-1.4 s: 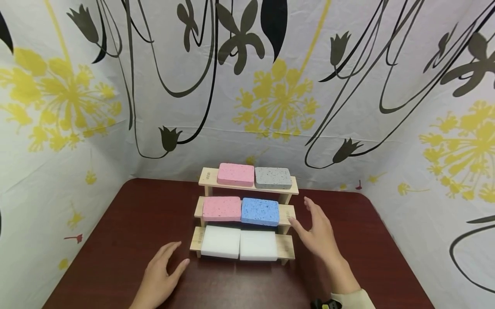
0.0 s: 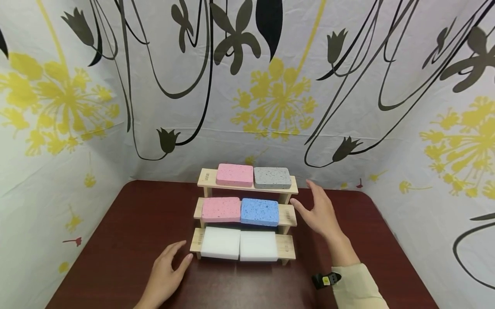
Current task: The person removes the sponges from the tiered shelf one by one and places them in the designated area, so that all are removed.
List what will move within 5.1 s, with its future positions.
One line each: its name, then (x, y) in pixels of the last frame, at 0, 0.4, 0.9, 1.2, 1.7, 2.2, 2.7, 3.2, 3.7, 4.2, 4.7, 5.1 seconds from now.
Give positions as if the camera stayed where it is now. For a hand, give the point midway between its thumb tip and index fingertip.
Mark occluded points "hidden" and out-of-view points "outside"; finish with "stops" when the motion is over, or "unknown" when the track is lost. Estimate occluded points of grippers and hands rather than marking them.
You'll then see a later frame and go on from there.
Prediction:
gray speckled sponge: (272, 177) (272, 177) (272, 177) (272, 177) (272, 177) (272, 177) (272, 178) (274, 178) (281, 178) (293, 176) (300, 178) (305, 180)
right hand: (304, 190) (300, 187) (296, 184) (294, 184) (292, 181) (287, 176) (285, 176) (286, 177) (293, 178) (305, 177) (312, 179) (318, 182)

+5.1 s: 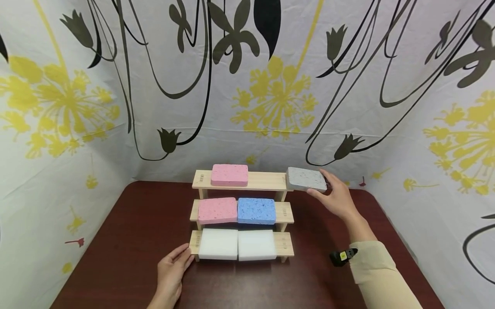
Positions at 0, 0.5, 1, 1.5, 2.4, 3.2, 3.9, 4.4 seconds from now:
gray speckled sponge: (306, 179) (313, 182) (313, 190) (310, 200) (307, 208) stops
right hand: (319, 181) (327, 183) (326, 190) (322, 199) (317, 207) (318, 210) (313, 184) (300, 179)

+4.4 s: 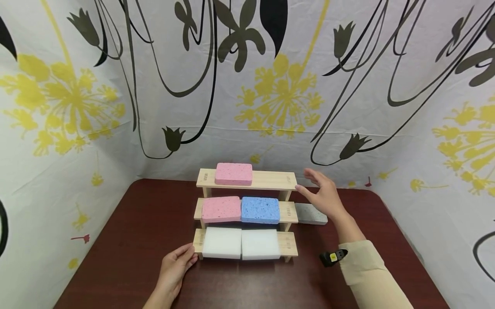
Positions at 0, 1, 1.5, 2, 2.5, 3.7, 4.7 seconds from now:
right hand: (305, 179) (288, 175) (274, 174) (265, 174) (258, 172) (246, 173) (256, 171)

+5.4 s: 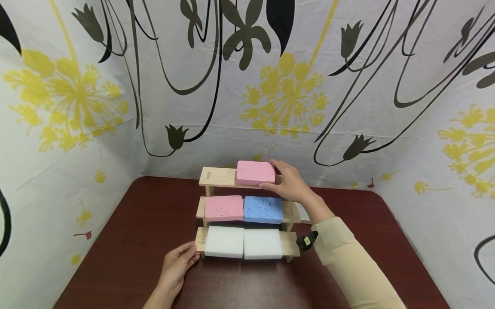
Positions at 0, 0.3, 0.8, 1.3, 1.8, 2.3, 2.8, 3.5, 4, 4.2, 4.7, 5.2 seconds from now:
pink sponge: (256, 173) (261, 171) (270, 170) (280, 172) (288, 174) (297, 176) (308, 178) (319, 181) (324, 186) (324, 189) (326, 199) (331, 205)
right hand: (268, 172) (274, 172) (283, 172) (293, 174) (301, 176) (311, 177) (321, 179) (333, 184) (337, 188) (337, 191) (339, 201) (343, 205)

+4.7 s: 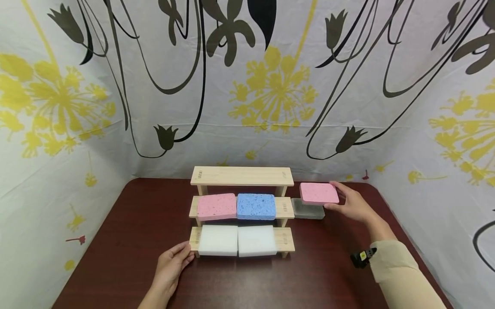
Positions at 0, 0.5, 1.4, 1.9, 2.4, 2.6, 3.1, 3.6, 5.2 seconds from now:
pink sponge: (319, 193) (325, 198) (339, 203) (345, 206) (345, 208) stops
right hand: (332, 194) (337, 199) (351, 204) (356, 207) (357, 210) (358, 211) (361, 203) (351, 198) (307, 199)

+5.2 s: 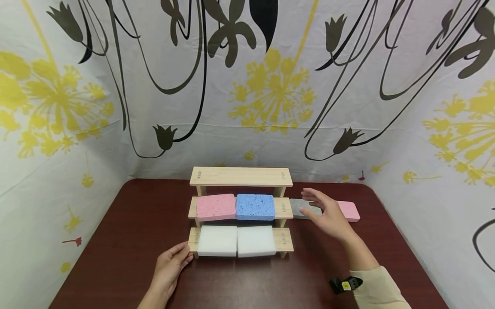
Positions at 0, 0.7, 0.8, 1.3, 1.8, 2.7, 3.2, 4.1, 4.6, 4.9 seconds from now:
blue speckled sponge: (255, 207) (255, 207) (255, 207) (255, 207) (255, 207) (256, 206) (261, 207) (276, 208) (285, 208) (290, 208)
right hand: (306, 199) (289, 202) (287, 204) (279, 204) (273, 204) (269, 206) (274, 206) (289, 209) (298, 210) (302, 210)

